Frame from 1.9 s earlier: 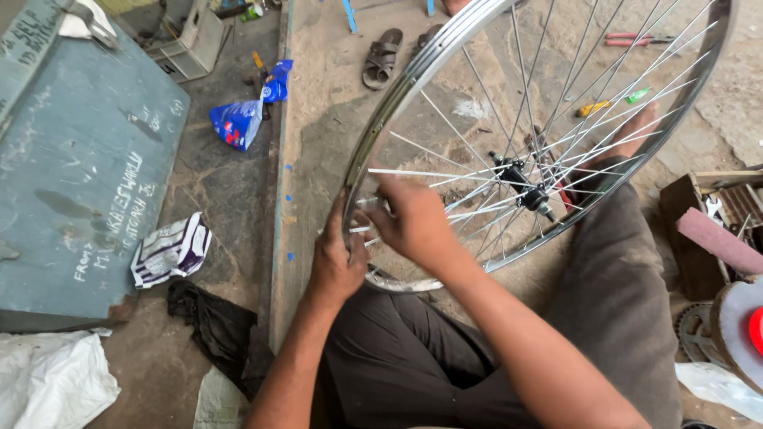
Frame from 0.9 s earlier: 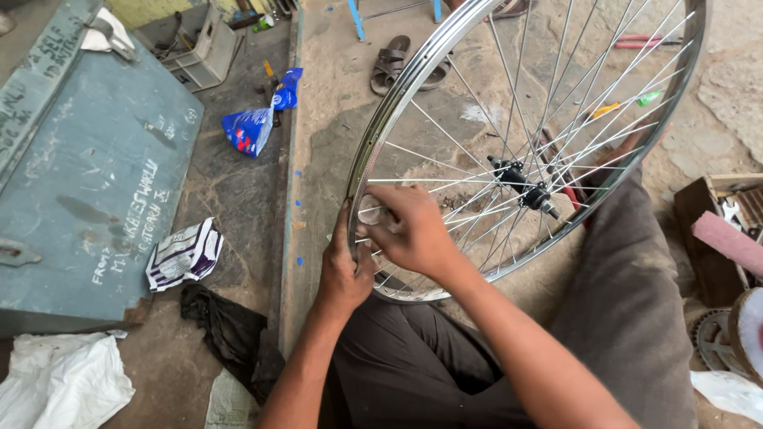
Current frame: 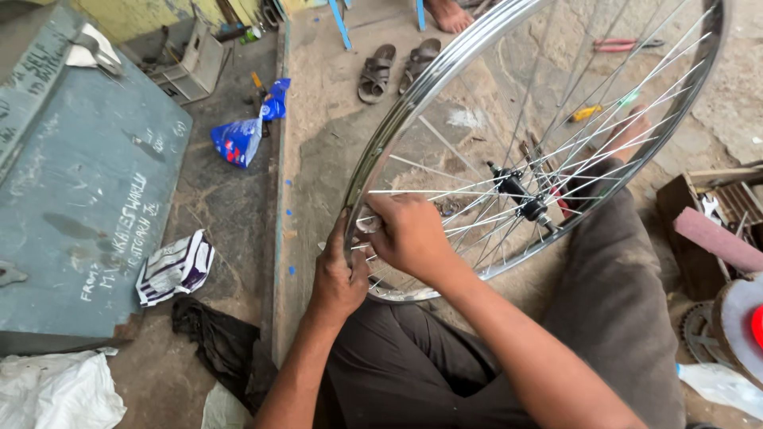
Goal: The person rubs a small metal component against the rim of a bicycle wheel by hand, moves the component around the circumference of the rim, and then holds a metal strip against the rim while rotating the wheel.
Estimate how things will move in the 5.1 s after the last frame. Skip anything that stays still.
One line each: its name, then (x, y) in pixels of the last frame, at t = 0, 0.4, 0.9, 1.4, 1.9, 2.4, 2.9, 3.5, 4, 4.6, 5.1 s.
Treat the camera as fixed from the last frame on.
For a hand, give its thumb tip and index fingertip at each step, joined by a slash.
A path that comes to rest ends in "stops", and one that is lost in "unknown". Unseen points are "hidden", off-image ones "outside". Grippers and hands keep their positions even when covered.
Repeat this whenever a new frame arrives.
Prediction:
round metal spoke wrench: (370, 223) (379, 216) (411, 216) (375, 221) (379, 228) (376, 228) (384, 231) (381, 231) (407, 185) (367, 212) (375, 218)
left hand: (358, 252)/(344, 211) (365, 247)/(352, 200) (368, 243)/(351, 214) (368, 246)/(351, 210) (359, 249)/(354, 213) (356, 250)/(354, 211) (359, 252)/(358, 213) (361, 255)/(360, 213) (369, 230)/(380, 175) (360, 239)/(351, 200) (347, 250)/(352, 209)
right hand: (364, 237)/(369, 206) (375, 225)/(374, 195) (413, 226)/(424, 197) (374, 236)/(378, 199) (380, 237)/(375, 202) (382, 252)/(380, 226) (382, 242)/(380, 202) (384, 251)/(390, 206) (397, 209)/(413, 190) (375, 203)/(370, 207) (380, 242)/(381, 205)

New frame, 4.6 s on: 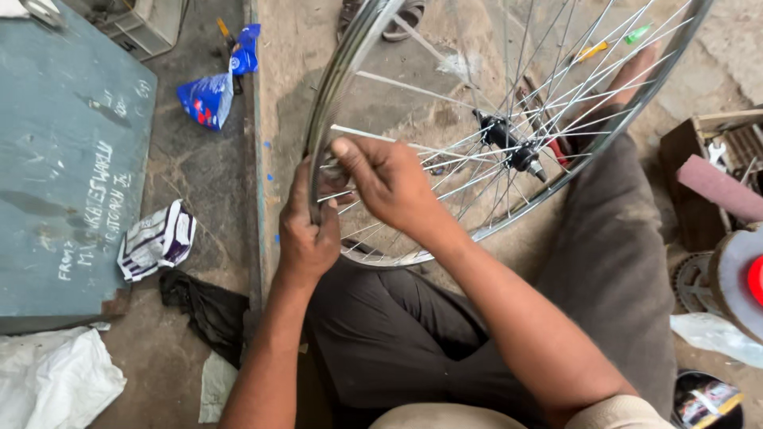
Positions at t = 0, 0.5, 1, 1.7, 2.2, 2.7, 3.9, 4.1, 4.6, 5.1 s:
chrome spoked bicycle wheel: (508, 143) (514, 148) (514, 152) (506, 142) (505, 138) (492, 137) (499, 138) (505, 140) (509, 157) (510, 151)
round metal spoke wrench: (333, 170) (339, 177) (338, 188) (343, 178) (366, 169) (332, 183) (336, 184) (341, 183) (353, 202) (354, 194)
left hand: (331, 200)/(314, 157) (313, 215)/(317, 168) (307, 220)/(322, 173) (311, 216)/(323, 170) (350, 233)/(322, 201) (338, 220)/(312, 173) (335, 219)/(314, 171) (336, 220)/(316, 173) (339, 226)/(324, 184) (339, 221)/(320, 178)
right hand: (340, 159)/(336, 164) (348, 204)/(344, 162) (345, 191)/(335, 158) (345, 188)/(334, 156) (363, 194)/(372, 171) (341, 179)/(334, 167) (346, 203)/(337, 163) (345, 205)/(335, 163) (356, 210)/(348, 175) (355, 211)/(342, 175)

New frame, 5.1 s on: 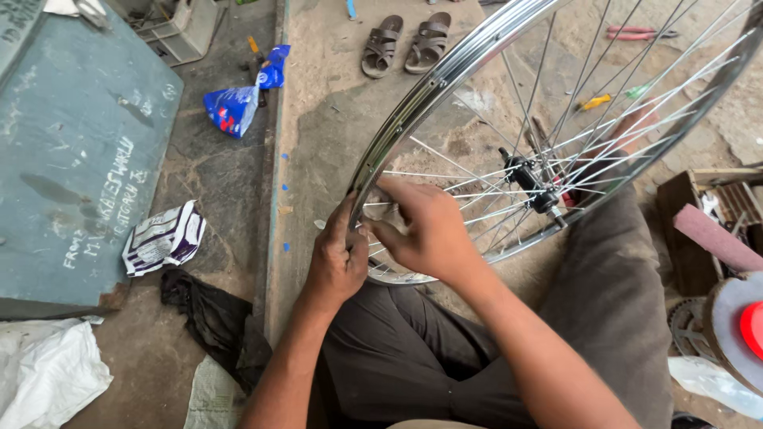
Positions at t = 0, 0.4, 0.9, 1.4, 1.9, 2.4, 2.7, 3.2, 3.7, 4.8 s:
chrome spoked bicycle wheel: (531, 185) (534, 185) (520, 205) (546, 183) (535, 182) (540, 184) (548, 185) (547, 182) (544, 188) (546, 194)
round metal spoke wrench: (384, 209) (379, 208) (402, 179) (475, 171) (357, 179) (372, 176) (358, 177) (378, 176) (379, 183) (396, 200)
left hand: (361, 233)/(352, 190) (361, 231)/(352, 193) (358, 221)/(370, 168) (371, 206)/(363, 176) (330, 206)/(334, 175) (335, 207)/(347, 182) (330, 207)/(339, 185) (341, 207)/(353, 183) (347, 212)/(351, 182) (360, 221)/(366, 191)
right hand: (382, 225)/(376, 189) (384, 230)/(381, 199) (389, 205)/(406, 182) (461, 192)/(482, 175) (359, 173)/(355, 160) (368, 202)/(373, 157) (361, 189)/(362, 142) (375, 199)/(376, 161) (378, 201)/(380, 159) (380, 218)/(392, 170)

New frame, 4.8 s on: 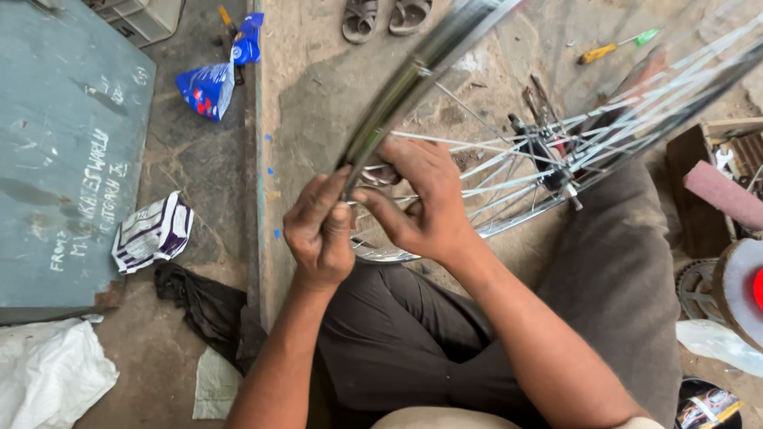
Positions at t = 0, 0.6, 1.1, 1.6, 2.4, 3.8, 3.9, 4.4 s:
chrome spoked bicycle wheel: (545, 160) (541, 159) (566, 115) (583, 103) (461, 109) (487, 50) (495, 63) (477, 96)
round metal spoke wrench: (379, 175) (395, 177) hidden hidden hidden hidden hidden hidden
left hand: (342, 200)/(346, 167) (367, 210)/(363, 170) (457, 234)/(426, 177) (472, 241)/(464, 183) (336, 139)/(338, 136) (317, 100)/(313, 100) (299, 80)/(328, 88) (344, 129)/(350, 134)
right hand: (363, 196)/(372, 142) (413, 191)/(418, 149) (493, 212)/(479, 168) (515, 168)/(508, 154) (624, 124)/(629, 133) (706, 58)/(687, 64) (697, 33)/(679, 42) (688, 64)/(675, 79)

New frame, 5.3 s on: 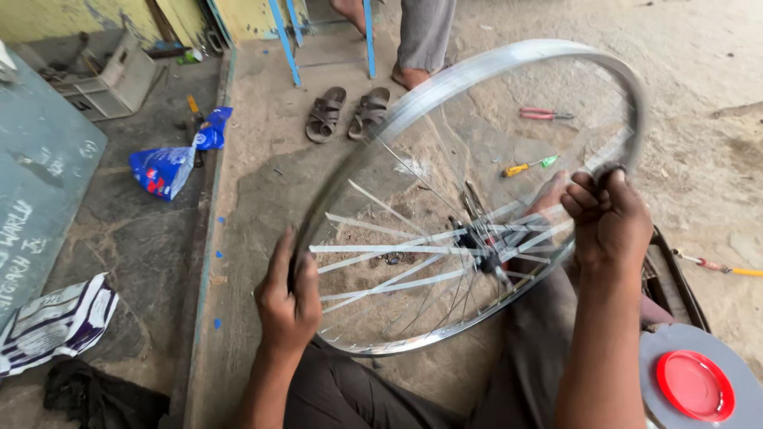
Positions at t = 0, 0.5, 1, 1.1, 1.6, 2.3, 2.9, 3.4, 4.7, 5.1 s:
chrome spoked bicycle wheel: (482, 247) (517, 288) (541, 320) (544, 322) (553, 318) (523, 315) (535, 319) (539, 314) (513, 307) (522, 312)
round metal spoke wrench: hidden (489, 331) (476, 349) (477, 348) (467, 344) hidden hidden hidden (422, 322) (433, 319)
left hand: (308, 255)/(292, 221) (399, 312)/(427, 273) (416, 378)/(422, 332) (416, 386)/(421, 339) (411, 395)/(417, 345) (465, 426)/(460, 365) outside/(451, 361) outside/(449, 352) (404, 364)/(400, 308) (410, 371)/(408, 316)
right hand: (623, 177)/(604, 177) (525, 316)/(491, 310) (460, 378)/(513, 336) (460, 378)/(512, 335) (458, 375)/(468, 327) (438, 350)/(447, 326) (513, 402)/(493, 354) (492, 379)/(490, 331) (431, 331)/(426, 302) (401, 338)/(409, 293)

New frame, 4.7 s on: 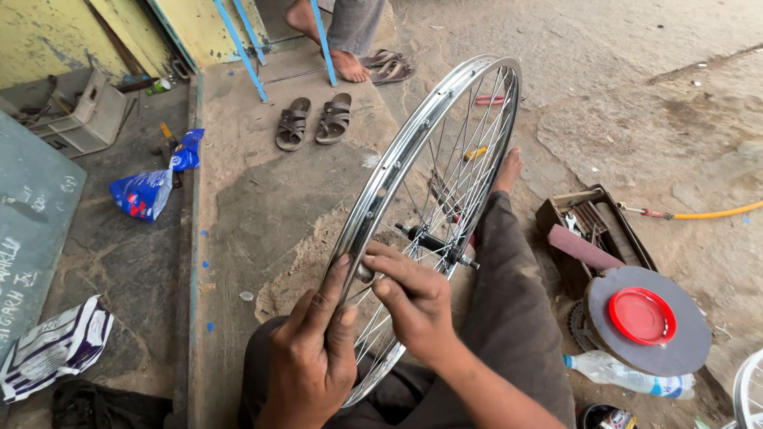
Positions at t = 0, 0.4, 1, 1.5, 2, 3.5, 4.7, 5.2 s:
round metal spoke wrench: (365, 272) (374, 267) (345, 269) (363, 261) (352, 271) (345, 262) (329, 261) (364, 269)
left hand: (349, 305)/(341, 258) (353, 308)/(346, 261) (323, 310)/(318, 264) (322, 307)/(315, 262) (324, 308)/(319, 261) (321, 301)/(315, 255) (310, 294)/(302, 248) (348, 303)/(340, 257)
right hand: (374, 279)/(366, 255) (348, 288)/(350, 248) (337, 300)/(348, 264) (347, 285)/(381, 244) (355, 285)/(357, 249) (356, 268)/(343, 252) (326, 282)/(332, 248) (355, 289)/(351, 248)

